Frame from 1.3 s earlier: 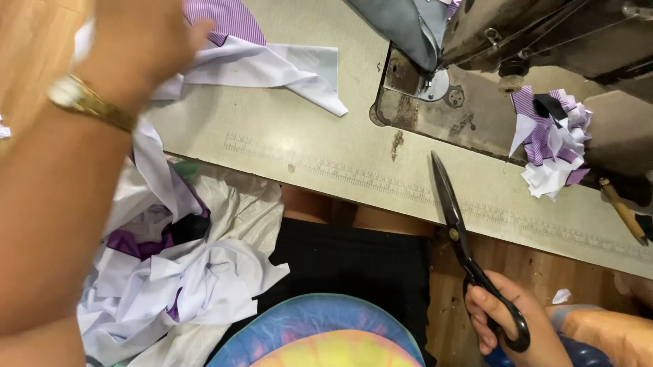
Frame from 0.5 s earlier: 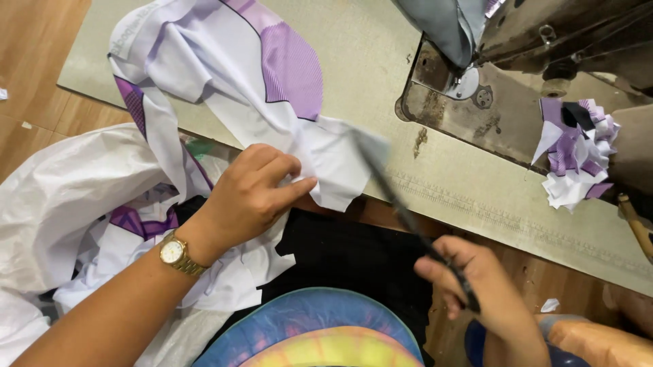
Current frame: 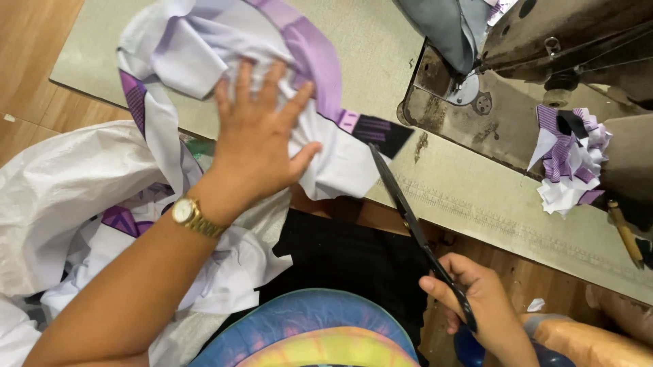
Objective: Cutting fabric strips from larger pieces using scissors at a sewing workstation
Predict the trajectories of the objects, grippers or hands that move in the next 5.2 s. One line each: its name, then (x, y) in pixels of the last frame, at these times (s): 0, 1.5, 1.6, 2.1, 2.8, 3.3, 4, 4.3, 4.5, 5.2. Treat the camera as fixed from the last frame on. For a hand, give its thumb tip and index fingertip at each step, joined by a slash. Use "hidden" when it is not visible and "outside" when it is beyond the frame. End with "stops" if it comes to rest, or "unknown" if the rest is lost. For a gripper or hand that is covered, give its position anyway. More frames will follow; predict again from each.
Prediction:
black tailor's scissors: (418, 234) (425, 231) (427, 237) (444, 242) (427, 234) (428, 230) (407, 207) (395, 195) (394, 192) (362, 166)
white and purple striped fabric piece: (270, 82) (290, 90) (294, 89) (290, 87) (269, 84) (267, 90) (270, 89) (270, 93) (272, 91) (266, 88)
left hand: (321, 147)/(311, 83) (317, 78)/(325, 25) (319, 80)/(321, 12) (333, 133)/(285, 48) (334, 179)/(300, 128) (359, 200)/(355, 181) (353, 196)/(363, 188) (350, 198)/(364, 186) (352, 200)/(365, 187) (353, 205)/(366, 189)
right hand: (421, 282)/(438, 289) (425, 278)/(443, 291) (431, 291)/(450, 299) (475, 302)/(457, 300) (468, 290)/(452, 288) (446, 278)/(469, 281) (426, 248)/(441, 254) (407, 234)/(431, 239) (409, 234)/(443, 237) (379, 210)/(396, 217)

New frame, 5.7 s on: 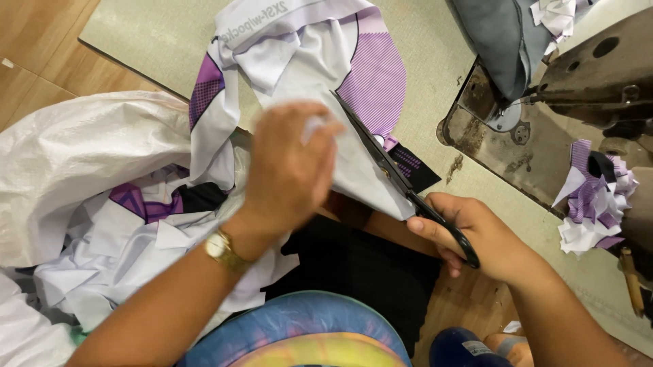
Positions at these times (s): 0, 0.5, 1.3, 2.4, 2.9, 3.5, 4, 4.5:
black tailor's scissors: (396, 177) (407, 178) (375, 155) (449, 228) (453, 233) (477, 257) (427, 157) (458, 222)
white and purple striped fabric piece: (316, 76) (331, 80) (331, 80) (346, 81) (346, 81) (346, 81) (344, 79) (343, 113)
white fabric offcut: hidden hidden (298, 142) (220, 157) hidden hidden hidden hidden
left hand: (329, 139)/(339, 126) (294, 158)/(301, 80) (290, 169)/(321, 74) (213, 173)/(197, 176) outside/(391, 348) (473, 201)/(498, 217) (304, 87)/(335, 41) (316, 109)/(329, 68)
right hand: (410, 224)/(430, 234) (437, 225)/(442, 228) (403, 198)/(436, 191) (456, 275)/(495, 287) (456, 290)/(483, 305) (449, 294)/(461, 287) (420, 216)/(427, 203) (450, 291)/(450, 282)

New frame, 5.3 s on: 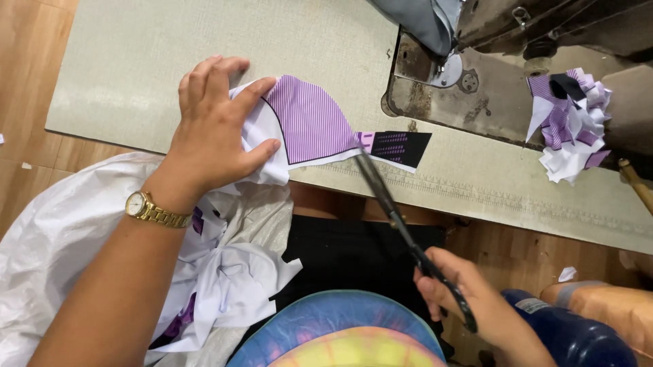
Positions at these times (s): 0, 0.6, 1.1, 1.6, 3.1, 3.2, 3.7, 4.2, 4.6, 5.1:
black tailor's scissors: (400, 224) (373, 245) (332, 213) (321, 204) (318, 191) (348, 199) (432, 216) (454, 231) (441, 242) (441, 234)
white and purple striped fabric piece: (291, 124) (290, 118) (286, 116) (285, 115) (317, 108) (317, 108) (326, 104) (319, 102) (311, 100) (313, 106)
white fabric remnant with purple patch: hidden hidden hidden hidden (198, 219) (177, 254) (155, 258) stops
left hand: (275, 144)/(273, 84) (277, 155)/(253, 72) (285, 158)/(250, 76) (287, 158)/(248, 75) (182, 198)/(198, 193) (151, 250)/(165, 249) (335, 189)/(333, 129) (353, 193)/(348, 143) (343, 208)/(341, 165) (365, 230)/(375, 182)
right hand: (418, 283)/(420, 285) (398, 303)/(398, 306) (343, 270)/(355, 276) (333, 250)/(342, 268) (350, 229)/(345, 254) (384, 244)/(376, 266) (462, 262)/(447, 284) (482, 284)/(463, 298) (470, 300)/(460, 306) (471, 290)/(459, 292)

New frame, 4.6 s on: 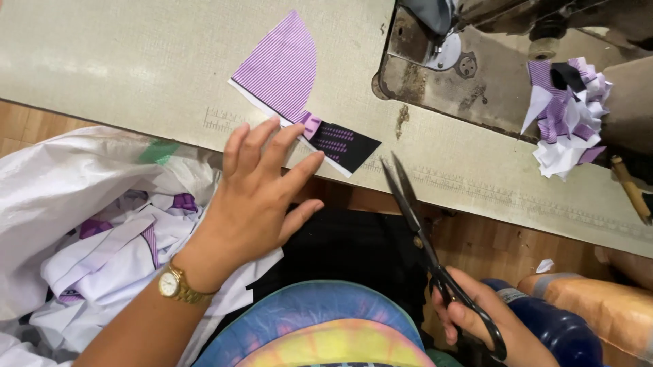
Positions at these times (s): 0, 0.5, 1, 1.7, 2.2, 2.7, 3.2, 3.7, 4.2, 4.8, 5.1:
black tailor's scissors: (421, 242) (423, 233) (420, 252) (408, 234) (410, 231) (399, 220) (383, 205) (400, 205) (469, 207) (385, 247) (354, 223)
white and purple striped fabric piece: (286, 84) (287, 90) (289, 90) (292, 94) (291, 92) (292, 94) (291, 94) (294, 94) (294, 90) (291, 106) (279, 114)
black wedge fabric scrap with purple tip: hidden hidden hidden hidden hidden hidden hidden (395, 168) (479, 157) (500, 155) (500, 155)
left hand: (320, 203)/(318, 157) (342, 227)/(354, 178) (335, 221)/(340, 171) (326, 222)/(354, 187) (326, 219)/(350, 181) (325, 218)/(352, 182) (325, 223)/(350, 185) (322, 226)/(350, 185) (345, 204)/(344, 152) (329, 199)/(305, 144) (324, 206)/(300, 148)
right hand: (447, 304)/(436, 307) (449, 293)/(436, 294) (463, 318)/(445, 277) (429, 301)/(440, 293) (430, 291)/(446, 295) (415, 275)/(442, 278) (396, 261)/(413, 261) (414, 261)/(435, 268) (489, 264)/(472, 274) (411, 310)/(409, 316) (371, 283)/(377, 291)

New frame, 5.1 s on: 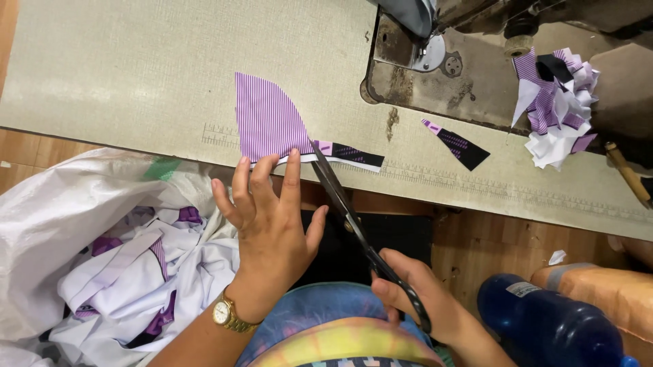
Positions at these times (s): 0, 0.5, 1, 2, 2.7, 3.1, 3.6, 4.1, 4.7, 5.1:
black tailor's scissors: (353, 224) (344, 223) (471, 194) (410, 232) (404, 235) (391, 212) (392, 211) (382, 188) (400, 231) (384, 211)
white and purple striped fabric piece: (272, 124) (271, 126) (318, 120) (320, 137) (331, 140) (340, 145) (340, 146) (339, 146) (329, 135) (331, 138)
left hand: (323, 210)/(295, 155) (322, 212)/(296, 156) (332, 212)/(322, 158) (321, 198)/(319, 156) (335, 219)/(337, 174) (333, 223)/(338, 184) (329, 223)/(336, 184) (328, 223)/(335, 184) (334, 222)/(335, 172) (332, 227)/(338, 179)
right hand: (372, 282)/(380, 289) (356, 277)/(370, 293) (485, 236)/(476, 257) (430, 289)/(429, 295) (426, 292)/(424, 295) (408, 272)/(409, 278) (407, 265)/(413, 278) (391, 238)/(406, 253) (432, 289)/(420, 292) (394, 269)/(403, 277)

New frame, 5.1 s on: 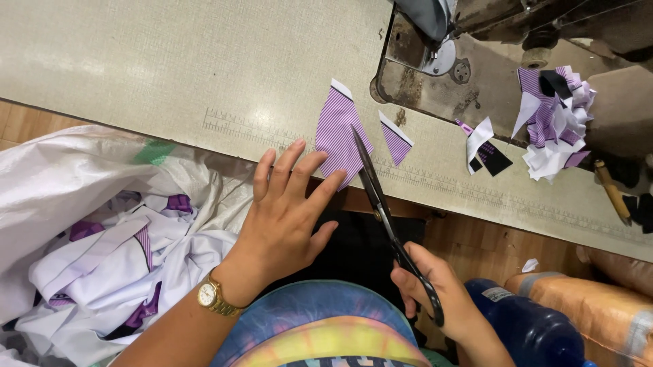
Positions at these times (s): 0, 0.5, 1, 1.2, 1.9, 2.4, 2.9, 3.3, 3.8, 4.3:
black tailor's scissors: (384, 212) (379, 199) (377, 190) (371, 180) (386, 228) (380, 216) (371, 196) (369, 186) (370, 208) (529, 175)
white and purple striped fabric piece: (340, 135) (338, 138) (340, 139) (337, 141) (333, 125) (338, 130) (340, 137) (343, 134) (366, 118) (497, 116)
left hand: (333, 225)/(344, 176) (330, 225)/(341, 178) (327, 228)/(341, 180) (328, 229)/(342, 180) (328, 224)/(341, 167) (323, 228)/(342, 173) (320, 230)/(340, 177) (319, 230)/(340, 177) (314, 205)/(272, 145) (148, 222)/(42, 174)
right hand: (392, 270)/(399, 279) (388, 250)/(396, 262) (388, 239)/(400, 259) (380, 230)/(396, 245) (416, 289)/(415, 295) (388, 271)/(409, 279) (380, 251)/(396, 259) (379, 239)/(398, 251) (386, 263)/(399, 270) (531, 212)/(526, 238)

